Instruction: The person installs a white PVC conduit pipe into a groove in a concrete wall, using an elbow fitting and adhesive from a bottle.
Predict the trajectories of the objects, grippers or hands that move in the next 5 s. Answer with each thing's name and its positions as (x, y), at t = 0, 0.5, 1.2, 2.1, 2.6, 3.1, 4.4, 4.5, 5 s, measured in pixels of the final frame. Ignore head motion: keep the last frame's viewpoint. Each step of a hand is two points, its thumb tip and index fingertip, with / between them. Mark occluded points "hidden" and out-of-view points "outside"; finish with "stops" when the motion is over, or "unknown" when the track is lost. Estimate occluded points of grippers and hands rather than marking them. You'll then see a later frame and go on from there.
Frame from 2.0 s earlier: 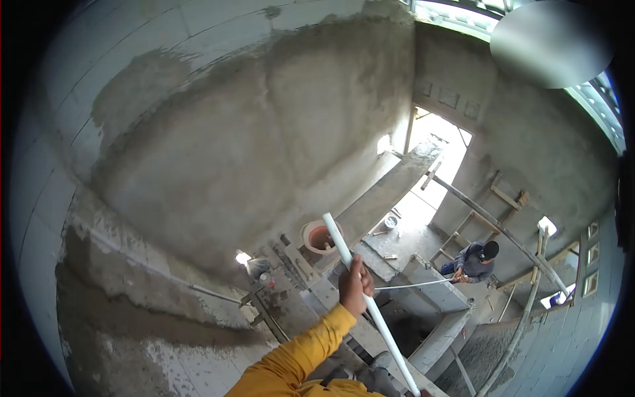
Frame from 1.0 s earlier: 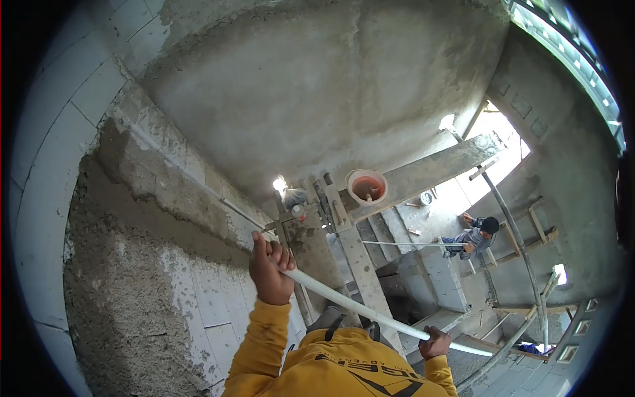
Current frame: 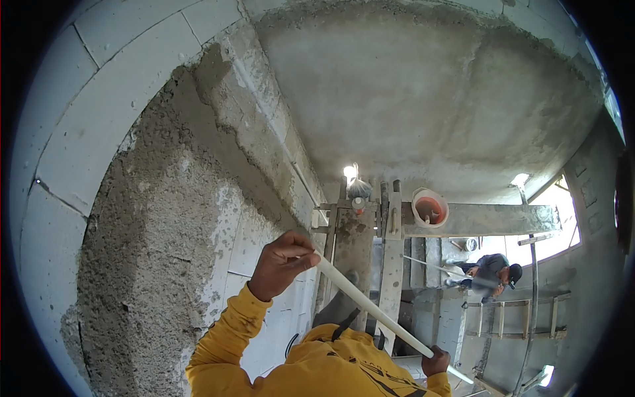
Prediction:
white PVC conduit pipe: (382, 318) (413, 190) (318, 59) (273, 76) (269, 86) (269, 87) (262, 96) (260, 97) (255, 96)
left hand: (317, 261)/(317, 257) (197, 121)/(207, 125) (178, 126)/(171, 127) (188, 107)/(171, 103) (186, 111)/(167, 107) (186, 107)/(168, 104) (183, 115)/(164, 111) (183, 115)/(163, 113) (182, 122)/(161, 121)
right hand: (425, 351)/(426, 350) (421, 249)/(426, 254) (296, 62)/(300, 57) (262, 74)/(263, 71) (258, 85)/(260, 82) (259, 87)/(260, 84) (257, 95)/(258, 90) (257, 98)/(259, 93) (257, 101)/(256, 97)

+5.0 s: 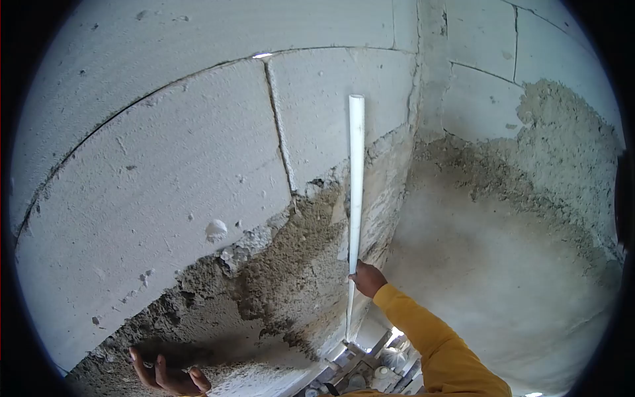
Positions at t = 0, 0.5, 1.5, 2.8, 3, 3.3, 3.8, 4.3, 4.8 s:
white PVC conduit pipe: (354, 248) (366, 252) (356, 275) (356, 275) (356, 275) (356, 275) (356, 275) (356, 275) (359, 285)
left hand: (190, 370)/(153, 356) (198, 367)/(165, 352) outside outside outside outside outside (359, 326)/(349, 320) (361, 317)/(353, 313)
right hand: (351, 276)/(353, 267) (355, 276)/(356, 273) (360, 278)/(355, 267) outside outside outside outside (364, 302)/(370, 294) (359, 299)/(365, 296)

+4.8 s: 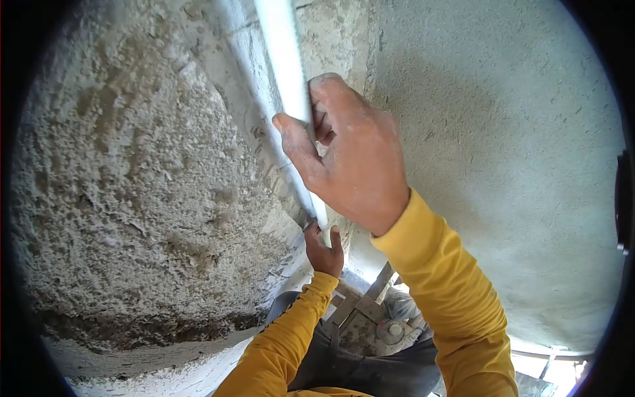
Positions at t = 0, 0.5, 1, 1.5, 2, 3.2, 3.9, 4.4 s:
white PVC conduit pipe: (294, 89) (325, 88) (319, 34) hidden (583, 333) (546, 330) (489, 326) (412, 291)
left hand: (338, 228)/(319, 220) (339, 219)/(342, 223) (338, 218)/(337, 222) (339, 237)/(312, 218) (426, 302)/(430, 268) (531, 382)/(540, 360) (514, 353)/(503, 340) (424, 293)/(422, 296)
right hand: (289, 125)/(316, 111) (252, 116)/(271, 143) (223, 53)/(256, 93) unknown

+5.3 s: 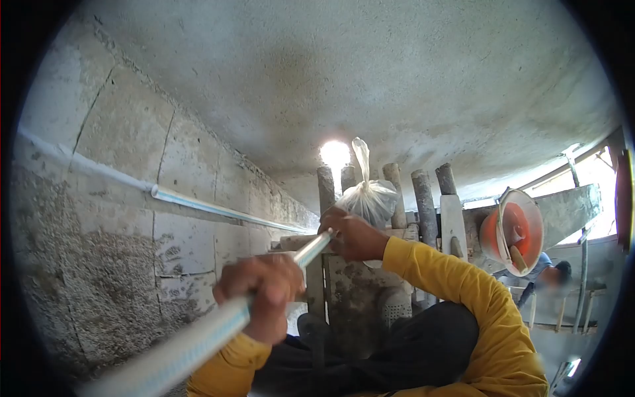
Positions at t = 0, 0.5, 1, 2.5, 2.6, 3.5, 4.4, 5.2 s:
white PVC conduit pipe: (238, 313) (276, 362) (310, 342) (261, 369) (261, 369) (261, 369) hidden (319, 331)
orange adhesive can: (373, 262) (373, 262) (373, 262) (369, 253) (370, 254) (371, 260) (376, 254) (413, 216)
white cap with applicator brush: (374, 244) (374, 244) (374, 244) (373, 250) (373, 250) (371, 252) (379, 250) (432, 217)
left hand: (278, 286)/(277, 292) (262, 377)/(254, 342) (325, 317)/(315, 312) (358, 286)/(343, 253) (359, 287)/(345, 254) (386, 277)/(364, 245) (303, 357)/(331, 339) (333, 291)/(339, 303)
right hand: (328, 243)/(322, 231) (291, 252)/(289, 252) (304, 274)/(296, 265) (368, 257)/(378, 243) (368, 256)/(378, 243) (376, 264)/(367, 257) (381, 265)/(377, 252) (413, 233)/(430, 199)

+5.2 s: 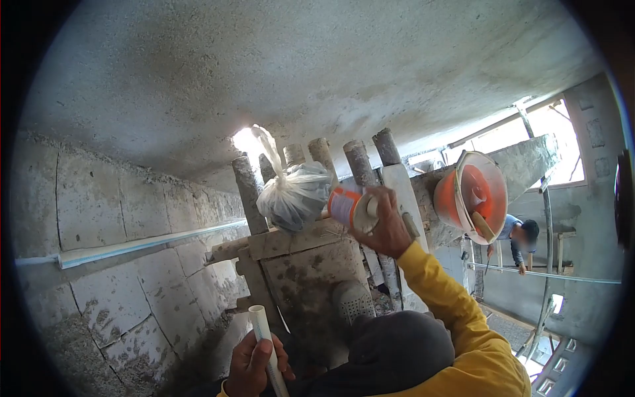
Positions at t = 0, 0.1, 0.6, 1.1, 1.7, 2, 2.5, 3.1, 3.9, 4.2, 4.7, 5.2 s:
white PVC conduit pipe: (272, 362) (275, 360) (275, 357) (276, 354) (273, 352) (273, 351) (285, 358) (274, 344) (272, 341) (280, 346) (275, 343) (272, 343)
orange adhesive can: (350, 208) (355, 193) (356, 195) (353, 192) stops
white cap with applicator brush: (374, 208) (378, 194) (378, 190) (375, 184) (377, 177) (380, 173) (374, 174) (389, 174) (401, 183) (349, 214) (295, 251) (290, 253)
left hand: (263, 339)/(277, 345) (271, 340)/(283, 345) (272, 333)/(286, 341) (271, 330)/(288, 340) (270, 327)/(287, 337) (264, 330)/(285, 338) (274, 325)/(292, 328) (277, 331)/(271, 324) (258, 326)/(278, 320) (280, 323)/(269, 321) (273, 319)/(270, 320) (258, 314)/(270, 313)
right hand: (353, 229)/(368, 187) (357, 212)/(377, 175) (374, 203)/(382, 179) (375, 192)/(375, 176) (376, 185)/(375, 169) (378, 181)/(376, 163) (373, 180)/(373, 163) (393, 174)/(395, 163) (413, 177)/(403, 182) (372, 202)/(352, 205) (304, 255)/(301, 238) (302, 260)/(296, 239)

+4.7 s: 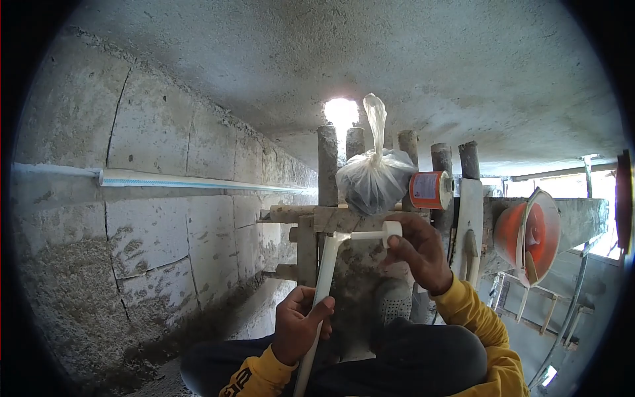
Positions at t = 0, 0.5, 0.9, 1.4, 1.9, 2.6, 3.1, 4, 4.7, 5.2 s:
white PVC conduit pipe: (315, 323) (312, 321) (313, 320) (312, 318) (312, 305) (318, 302) (316, 300) (308, 313) stops
white cap with applicator brush: (381, 235) (378, 236) (370, 235) (376, 239) (493, 186) (461, 182) (485, 189) (369, 229) (375, 216) (366, 227)
left hand: (332, 299)/(326, 299) (319, 289)/(328, 291) (320, 290)/(330, 294) (319, 291)/(319, 295) (308, 287)/(321, 292) (331, 300)/(320, 291) (322, 295)/(328, 291) (312, 291)/(320, 298) (310, 293)/(321, 297) (306, 289)/(321, 295)
right hand: (391, 242)/(389, 223) (390, 246)/(388, 223) (380, 246)/(379, 224) (388, 250)/(386, 227) (496, 193)/(502, 177) (457, 187)/(463, 176) (492, 187)/(492, 183) (383, 234)/(383, 209) (382, 233)/(387, 205) (377, 237)/(377, 212)

